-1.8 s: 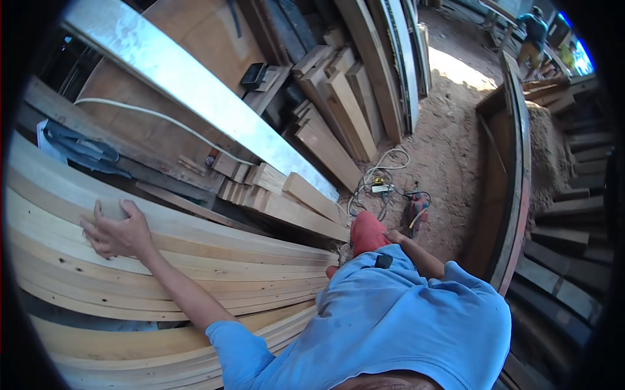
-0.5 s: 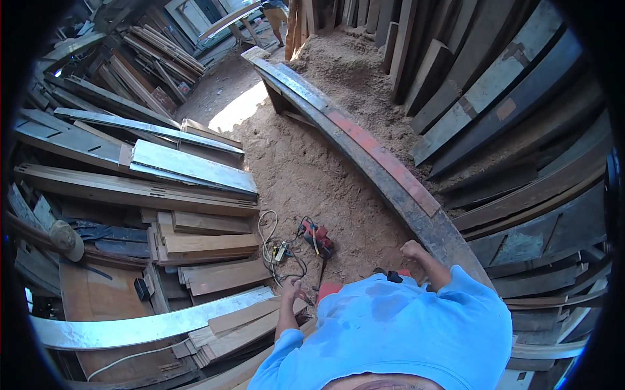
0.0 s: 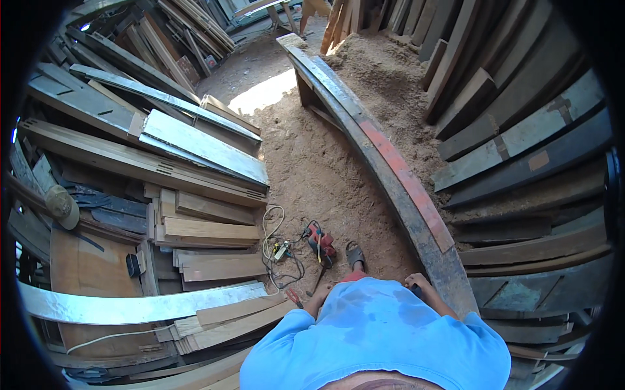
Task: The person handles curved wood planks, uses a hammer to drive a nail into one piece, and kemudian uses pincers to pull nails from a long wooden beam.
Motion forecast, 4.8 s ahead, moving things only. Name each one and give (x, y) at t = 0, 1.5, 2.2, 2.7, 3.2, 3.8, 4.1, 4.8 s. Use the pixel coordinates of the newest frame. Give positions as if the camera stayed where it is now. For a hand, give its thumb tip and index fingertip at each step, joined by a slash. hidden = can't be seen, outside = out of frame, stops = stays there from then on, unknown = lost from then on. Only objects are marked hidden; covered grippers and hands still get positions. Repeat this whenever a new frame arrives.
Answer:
left hand: (337, 287)/(336, 289) (310, 218)/(313, 221) (269, 193)/(271, 195) (266, 147)/(267, 149) (285, 71)/(284, 67) (296, 47)/(299, 44) (298, 46)/(300, 42) (304, 75)/(320, 69)
right hand: (406, 282)/(405, 283) (364, 142)/(366, 144) (329, 110)/(338, 103) (332, 93)/(348, 88) (324, 96)/(342, 90) (321, 98)/(341, 92) (318, 93)/(334, 88) (324, 115)/(319, 114)

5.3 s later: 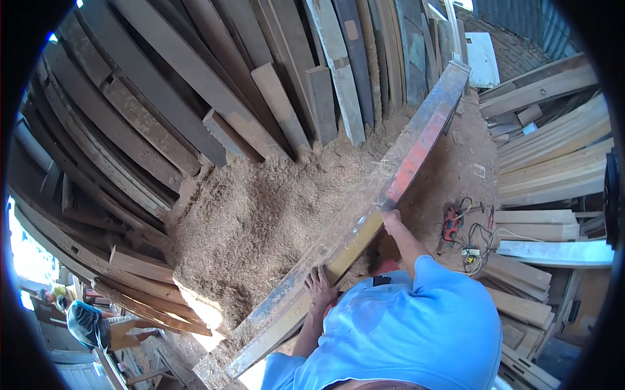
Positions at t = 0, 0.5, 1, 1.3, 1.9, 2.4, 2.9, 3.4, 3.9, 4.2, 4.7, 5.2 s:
long reddish wooden plank with yellow and red painted side: (347, 257) (342, 267) (339, 268) (336, 270) (337, 272) (297, 285) (327, 260) (335, 256) (334, 255) (340, 254) (334, 258) (327, 274)
left hand: (336, 287)/(317, 266) (334, 283)/(321, 269) (291, 330)/(298, 324) (282, 334)/(282, 331) (280, 335)/(279, 331) (238, 363)/(234, 350) (236, 363)/(239, 355) (238, 342)/(251, 335) (270, 322)/(268, 320) (282, 315)/(284, 314) (309, 305)/(290, 291) (309, 295)/(301, 279)
right hand: (380, 209)/(381, 215) (383, 197)/(378, 201) (383, 189)/(378, 193) (385, 187)/(381, 191) (395, 175)/(391, 179) (375, 141)/(360, 146) (359, 185)/(356, 189) (362, 194)/(362, 198) (377, 201)/(377, 202) (370, 222)/(373, 226) (362, 233)/(368, 241) (373, 218)/(373, 225)

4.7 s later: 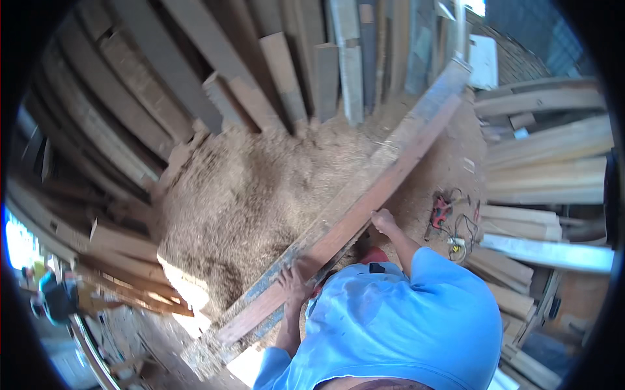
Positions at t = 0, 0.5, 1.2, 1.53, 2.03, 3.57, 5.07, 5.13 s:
long reddish wooden plank with yellow and red painted side: (342, 232) (327, 250) (360, 211) (368, 200) (413, 153) (434, 117) (434, 130) (432, 131)
hammer with wooden handle: (466, 207) (466, 207) (466, 207) (466, 207) (466, 207) (466, 207) (476, 133) (472, 127)
left hand: (314, 277)/(296, 260) (314, 266)/(308, 248) (341, 257)/(335, 234) (346, 239)/(340, 221) (413, 187)/(408, 172) (436, 127)/(432, 111) (438, 130)/(429, 124) (434, 130)/(426, 130)
right hand: (373, 211)/(377, 220) (385, 198)/(383, 206) (383, 266)/(388, 265) (409, 240)/(386, 248) (466, 194)/(462, 197) (464, 213)/(462, 214) (473, 134)/(474, 138) (470, 129)/(472, 133)

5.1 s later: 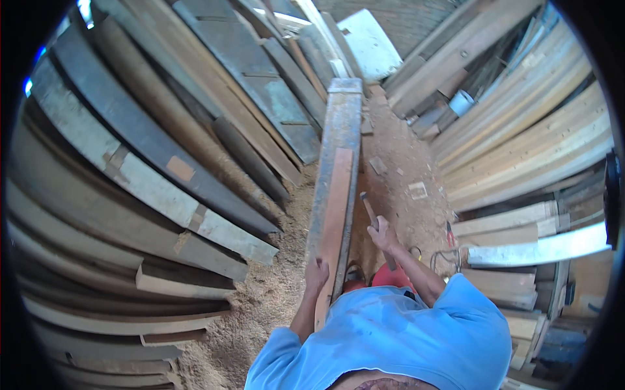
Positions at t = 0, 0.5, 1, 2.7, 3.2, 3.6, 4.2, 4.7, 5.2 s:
long reddish wooden plank with yellow and red painted side: (327, 261) (324, 278) (323, 328) (283, 328) (284, 325) (239, 336) outside outside outside
hammer with wooden handle: (372, 216) (316, 261) (326, 251) (261, 284) (264, 261) (284, 235) (194, 270) outside outside
left hand: (327, 262)/(321, 261) (305, 305)/(313, 303) (320, 329)/(324, 326) outside outside (222, 381)/(213, 381) outside outside outside
right hand: (369, 229)/(376, 226) (333, 257)/(327, 253) (336, 250)/(326, 243) (278, 291)/(274, 276) (281, 267)/(277, 254) (280, 248)/(292, 246) (209, 303)/(186, 289) outside outside

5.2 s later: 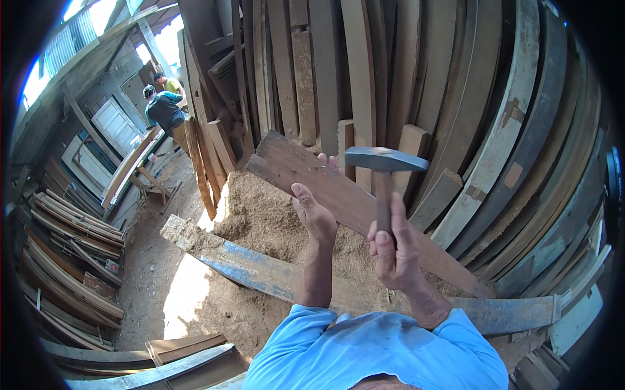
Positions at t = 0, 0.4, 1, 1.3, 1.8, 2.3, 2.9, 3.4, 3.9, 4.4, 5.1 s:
long reddish wooden plank with yellow and red painted side: (366, 214) (372, 211) (373, 213) (378, 214) (379, 219) (380, 215) (376, 216) (376, 218) (376, 212) (380, 211) (376, 214)
hammer with wooden handle: (385, 190) (418, 210) (400, 214) (416, 207) (378, 201) (361, 199) (429, 200) (360, 195) (377, 194) (433, 198) (364, 199)
left hand: (292, 185)/(307, 157) (298, 182)/(314, 155) (297, 186)/(314, 157) (293, 190)/(315, 156) (293, 199)/(312, 158) (289, 195)/(314, 155) (275, 165)/(288, 143) (274, 167)/(287, 144) (278, 164)/(291, 140) (282, 162)/(295, 141) (285, 168)/(300, 145)
right hand: (378, 235)/(385, 200) (386, 238)/(400, 205) (380, 250)/(401, 213) (385, 248)/(411, 211) (381, 251)/(394, 213) (374, 241)/(391, 203) (391, 256)/(417, 216) (372, 253)/(382, 213) (377, 242)/(390, 209) (385, 245)/(402, 208) (380, 239)/(389, 204)

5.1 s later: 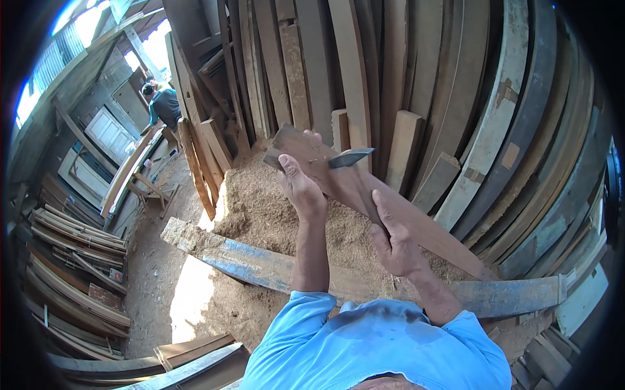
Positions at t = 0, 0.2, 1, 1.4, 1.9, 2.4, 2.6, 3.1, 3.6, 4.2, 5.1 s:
hammer with wooden handle: (361, 185) (371, 175) (381, 182) (403, 189) (348, 181) (408, 192) (349, 181) (424, 196) (345, 188) (397, 177) (363, 174)
left hand: (279, 158)/(293, 136) (273, 164)/(289, 141) (266, 147)/(276, 128) (270, 145)/(281, 126) (276, 146)/(276, 124) (282, 151)/(278, 125) (283, 153)/(278, 125) (284, 157)/(279, 129) (285, 154)/(281, 126) (289, 157)/(284, 129) (292, 152)/(283, 125)
right hand: (380, 225)/(387, 188) (381, 233)/(387, 190) (371, 240)/(376, 202) (383, 238)/(406, 199) (373, 229)/(387, 188) (381, 241)/(397, 203) (370, 231)/(375, 192) (387, 245)/(403, 205) (375, 230)/(387, 194) (382, 231)/(399, 192) (380, 216)/(386, 179)

